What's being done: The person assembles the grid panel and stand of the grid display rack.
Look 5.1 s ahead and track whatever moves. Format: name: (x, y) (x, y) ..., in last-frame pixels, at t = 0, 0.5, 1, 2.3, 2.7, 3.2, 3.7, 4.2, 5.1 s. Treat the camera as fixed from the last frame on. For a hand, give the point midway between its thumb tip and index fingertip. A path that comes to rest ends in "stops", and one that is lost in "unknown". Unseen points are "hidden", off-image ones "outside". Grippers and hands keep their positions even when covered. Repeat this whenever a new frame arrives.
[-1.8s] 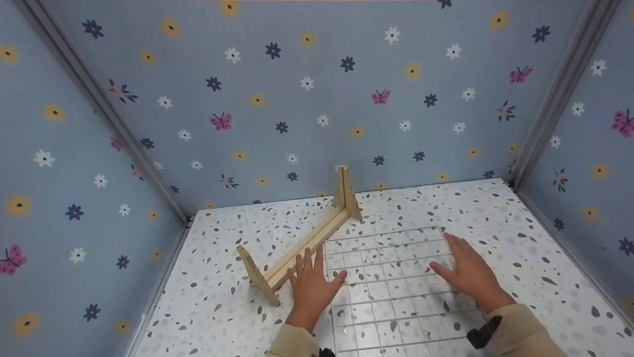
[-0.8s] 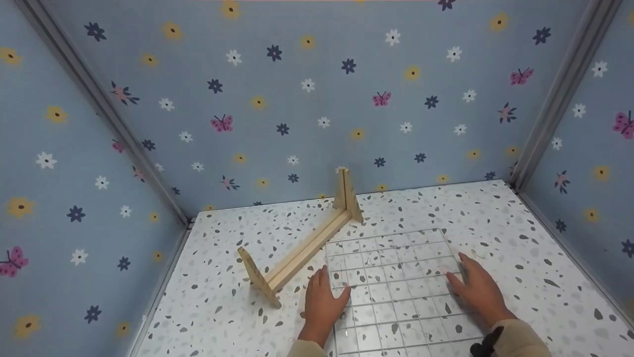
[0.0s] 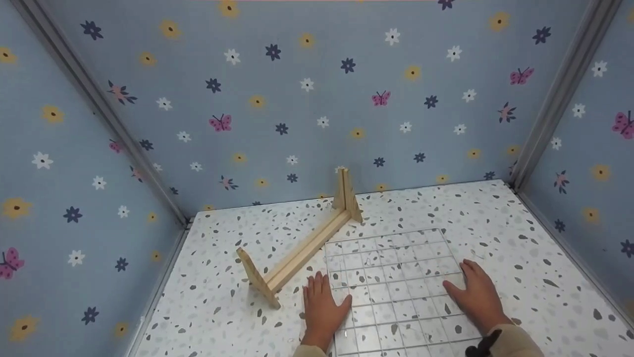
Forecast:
white wire grid panel: (399, 292) (399, 292) (400, 292) (399, 280) (398, 279) (397, 276) (395, 268) (394, 262) (394, 248)
left hand: (331, 279) (332, 279) (332, 279) (330, 265) (328, 265) (327, 262) (324, 255) (323, 252) (320, 240)
right hand: (444, 266) (442, 266) (447, 269) (449, 251) (449, 246) (446, 241) (448, 236) (448, 229) (450, 216)

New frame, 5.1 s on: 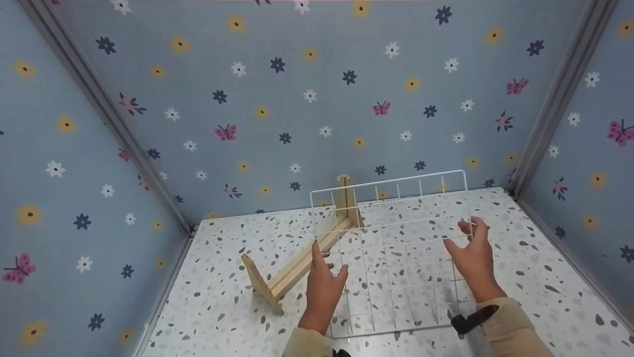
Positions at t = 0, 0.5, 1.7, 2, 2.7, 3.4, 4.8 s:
white wire grid panel: (396, 254) (394, 249) (391, 241) stops
left hand: (324, 246) (321, 242) (317, 233) (317, 232) (315, 230) (316, 234) (315, 235)
right hand: (450, 222) (448, 217) (448, 209) (448, 209) (448, 210) (447, 215) (397, 243)

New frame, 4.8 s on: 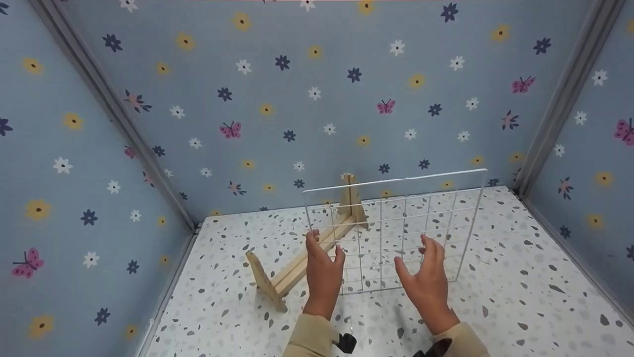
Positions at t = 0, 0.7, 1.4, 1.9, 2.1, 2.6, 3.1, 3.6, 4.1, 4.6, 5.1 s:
wooden rack stand: (303, 263) (303, 263) (303, 263) (303, 263) (303, 263) (303, 263) (303, 263) (303, 263) (317, 257) (325, 259) (324, 260)
left hand: (319, 233) (320, 235) (321, 235) (320, 237) (308, 235) (270, 228) (247, 238) (248, 246) stops
right hand: (401, 241) (380, 241) (377, 236) (378, 240) (377, 240) (378, 240) (377, 240) (377, 240) (377, 240) (381, 240) (385, 240)

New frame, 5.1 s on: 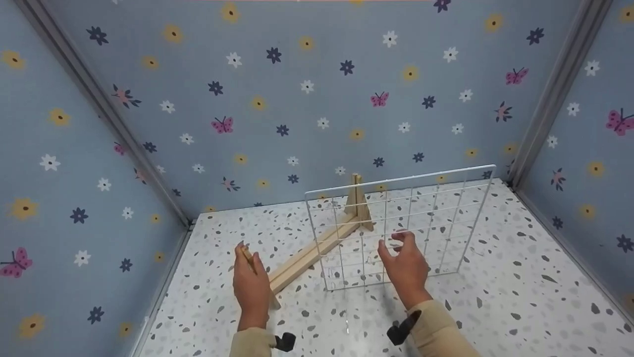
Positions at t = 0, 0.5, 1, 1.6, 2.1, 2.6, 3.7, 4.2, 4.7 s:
white wire grid panel: (396, 236) (401, 236) (412, 234) stops
wooden rack stand: (315, 253) (316, 252) (315, 250) (317, 245) (317, 245) (321, 244) (332, 246) (339, 247) (344, 249)
left hand: (244, 243) (245, 239) (245, 234) (246, 225) (245, 219) (247, 217) (258, 211) (266, 209) (272, 208)
right hand: (379, 233) (385, 232) (394, 230) stops

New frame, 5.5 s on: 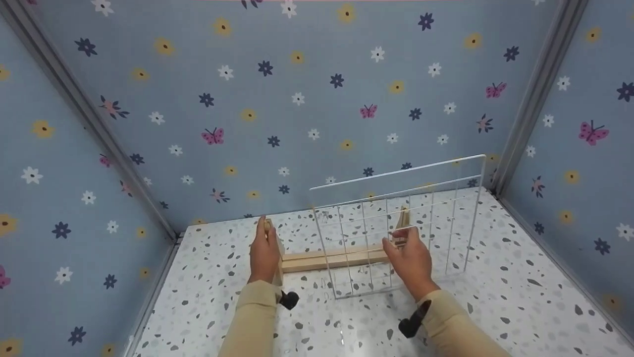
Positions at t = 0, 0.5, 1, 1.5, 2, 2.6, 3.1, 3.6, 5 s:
white wire grid panel: (400, 234) (398, 227) (398, 214) (398, 200) (399, 186) (394, 174) (389, 163) (381, 158) (351, 151)
right hand: (382, 231) (380, 224) (381, 211) (382, 199) (381, 185) (377, 173) (371, 165) (362, 159) (332, 154)

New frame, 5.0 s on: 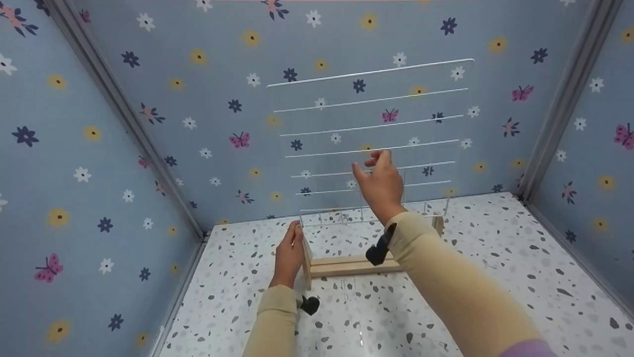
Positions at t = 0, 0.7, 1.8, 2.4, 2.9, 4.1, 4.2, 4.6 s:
white wire grid panel: (372, 155) (366, 157) (363, 160) (366, 166) (366, 170) (367, 176) stops
right hand: (354, 157) (347, 159) (345, 162) (348, 167) (348, 170) unknown

